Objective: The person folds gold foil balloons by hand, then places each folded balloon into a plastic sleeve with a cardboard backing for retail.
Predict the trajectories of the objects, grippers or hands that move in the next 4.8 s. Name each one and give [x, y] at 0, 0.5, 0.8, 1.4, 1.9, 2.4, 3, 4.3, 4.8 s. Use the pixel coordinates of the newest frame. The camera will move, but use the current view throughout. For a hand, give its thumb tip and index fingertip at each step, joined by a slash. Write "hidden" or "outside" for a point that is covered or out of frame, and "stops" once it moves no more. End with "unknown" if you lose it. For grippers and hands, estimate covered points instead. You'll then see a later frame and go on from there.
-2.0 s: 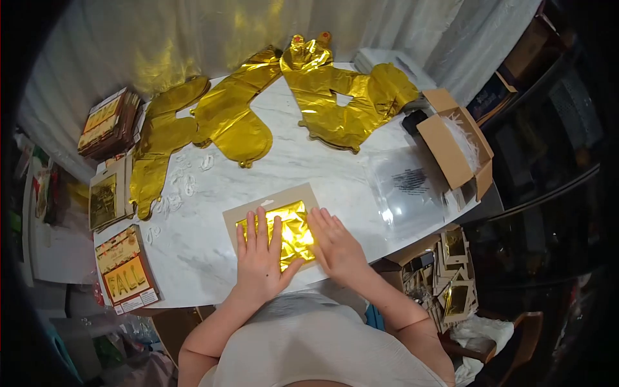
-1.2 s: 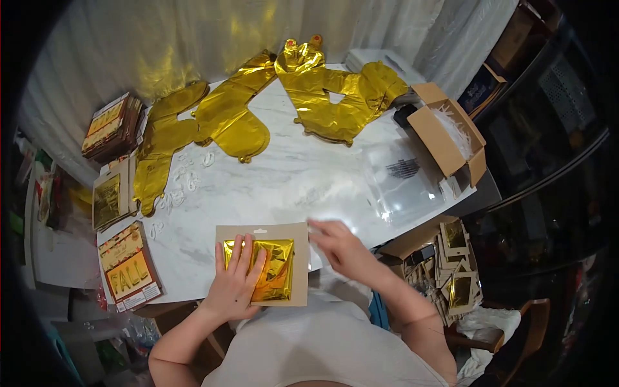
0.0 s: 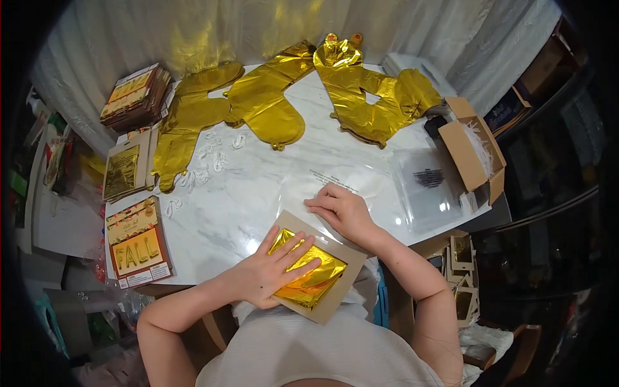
folded gold foil balloon bundle: [306, 270] [302, 262] [299, 257] [301, 258] [304, 260] [301, 259] [306, 247] [327, 214] [326, 211]
brown cardboard backing: [309, 267] [305, 259] [303, 254] [303, 255] [307, 257] [303, 256] [309, 244] [332, 209] [330, 207]
clear plastic sleeve with printed warning: [326, 203] [331, 195] [330, 201] [330, 208] [330, 213] [332, 216] [326, 222] [328, 215] [325, 215]
right hand: [313, 212]/[308, 203] [320, 228]/[311, 219] [337, 235]/[328, 222] [343, 244]/[335, 231] [328, 247]/[316, 235] [328, 250]/[321, 238] [331, 243]/[323, 229] [325, 253]/[301, 225] [308, 240]/[291, 216]

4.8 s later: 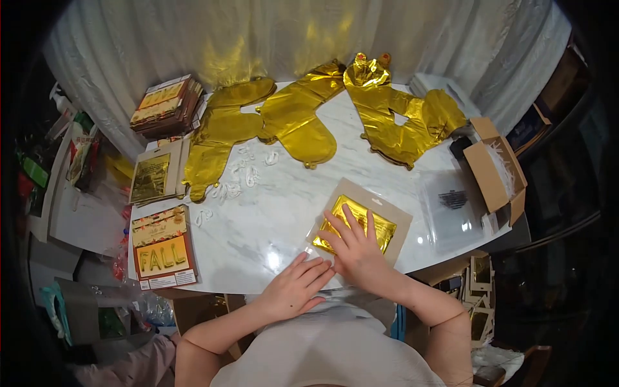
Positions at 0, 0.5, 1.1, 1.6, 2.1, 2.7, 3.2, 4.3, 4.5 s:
folded gold foil balloon bundle: [355, 230] [338, 233] [333, 230] [332, 233] [340, 233] [355, 248] [354, 244] [313, 249] [316, 249]
brown cardboard backing: [359, 226] [344, 223] [335, 222] [331, 225] [338, 227] [337, 220] [333, 213] stops
clear plastic sleeve with printed warning: [354, 233] [343, 231] [336, 233] [333, 233] [341, 235] [343, 228] [339, 221] stops
left hand: [324, 300]/[333, 270] [321, 302]/[329, 277] [308, 273]/[303, 254] [311, 278]/[305, 266] [326, 280]/[322, 277] [301, 251]/[306, 226] [339, 259]/[333, 219] [309, 234]/[309, 210] [309, 254]/[309, 221]
right hand: [336, 257]/[322, 233] [341, 267]/[347, 239] [360, 261]/[366, 250] [353, 274]/[343, 263] [353, 262]/[342, 250] [361, 275]/[358, 271] [385, 228]/[387, 224] [330, 267]/[329, 216] [329, 269]/[325, 221]

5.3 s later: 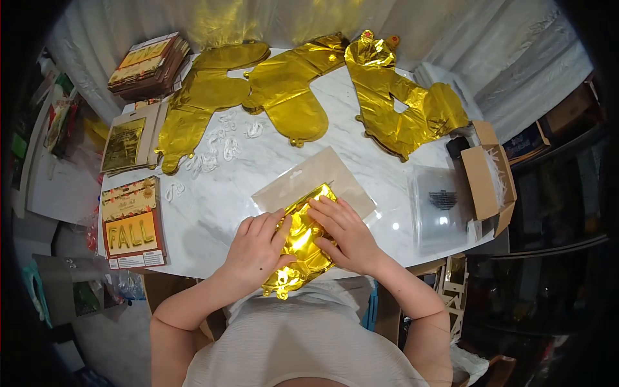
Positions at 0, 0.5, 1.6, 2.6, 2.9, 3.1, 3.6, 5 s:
left hand: [291, 259]/[289, 220] [290, 262]/[287, 221] [305, 249]/[311, 215] [309, 256]/[319, 223] [310, 257]/[315, 233] [310, 257]/[315, 232] [310, 259]/[317, 231] [309, 283]/[317, 242]
right hand: [318, 242]/[308, 210] [319, 238]/[309, 209] [337, 240]/[328, 216] [332, 230]/[331, 227] [328, 232]/[327, 226] [326, 231]/[326, 224] [327, 227]/[324, 220] [316, 267]/[322, 210]

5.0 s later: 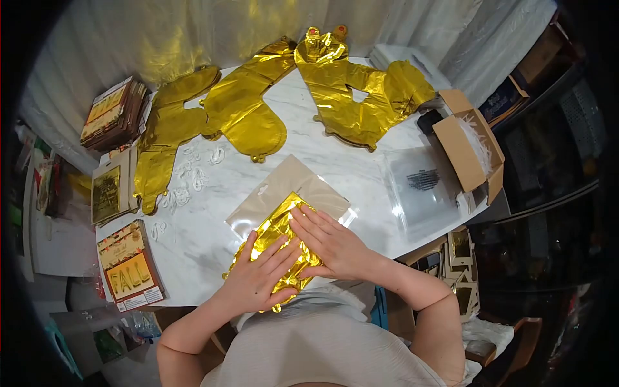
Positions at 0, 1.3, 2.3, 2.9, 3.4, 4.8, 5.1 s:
folded gold foil balloon bundle: [279, 250] [294, 251] [266, 237] [275, 235] [273, 238] [279, 258] [281, 258]
left hand: [297, 293]/[296, 252] [284, 292]/[275, 235] [265, 219]/[256, 197] [254, 238]/[248, 211] [265, 217]/[248, 200] [244, 243]/[253, 227] [253, 249]/[265, 238]
right hand: [300, 276]/[293, 220] [315, 226]/[317, 217] [281, 228]/[272, 207] [283, 215]/[278, 209] [281, 220]/[278, 210] [302, 250]/[286, 246] [301, 249]/[279, 242]

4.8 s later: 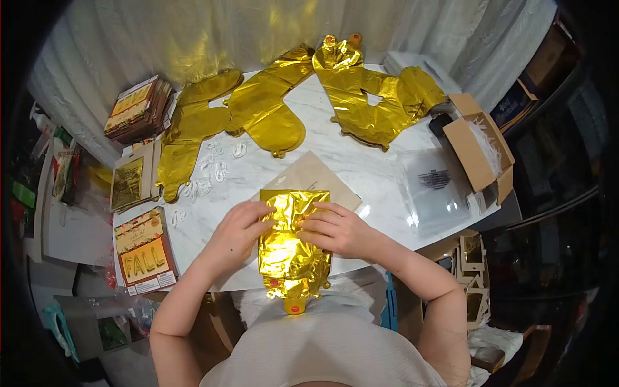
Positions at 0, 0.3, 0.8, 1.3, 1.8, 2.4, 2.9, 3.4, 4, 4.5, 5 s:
left hand: [261, 230]/[271, 214] [269, 237]/[282, 226] [259, 260]/[285, 240] [257, 272]/[284, 241] [266, 271]/[288, 249] [265, 286]/[279, 259] [273, 281]/[290, 243] [274, 279]/[296, 241] [274, 276]/[299, 234] [270, 279]/[298, 234] [255, 267]/[292, 241]
right hand: [317, 240]/[302, 235] [316, 239]/[295, 231] [326, 253]/[300, 239] [331, 240]/[302, 236] [333, 268]/[317, 256] [334, 273]/[320, 261] [326, 276]/[313, 236] [326, 274]/[306, 237] [323, 274]/[300, 238] [329, 274]/[315, 262] [350, 259]/[327, 236]

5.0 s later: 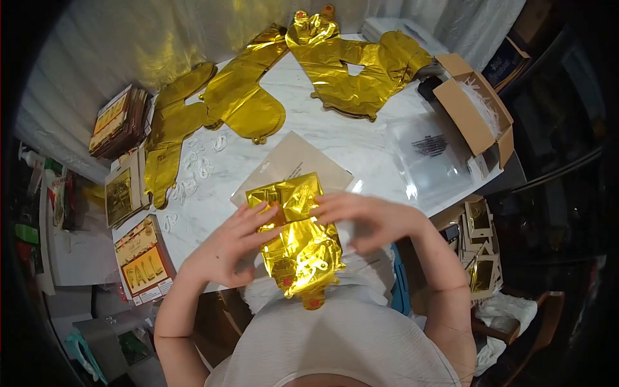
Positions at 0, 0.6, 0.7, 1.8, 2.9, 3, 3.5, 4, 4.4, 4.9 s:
folded gold foil balloon bundle: [295, 235] [299, 244] [300, 241] [306, 232] [307, 229] [305, 229] [299, 223] [287, 210] stops
left hand: [248, 262]/[281, 231] [261, 208]/[257, 195] [259, 210]/[253, 200] [277, 226]/[281, 190] [281, 234]/[295, 203] unknown
right hand: [345, 242]/[317, 221] [298, 197]/[303, 186] [300, 195]/[299, 185] [299, 177]/[302, 152] [328, 226]/[300, 198] [350, 248]/[316, 229] [325, 257]/[316, 246] [297, 207]/[300, 192] [300, 203]/[307, 183] [301, 205]/[307, 183]

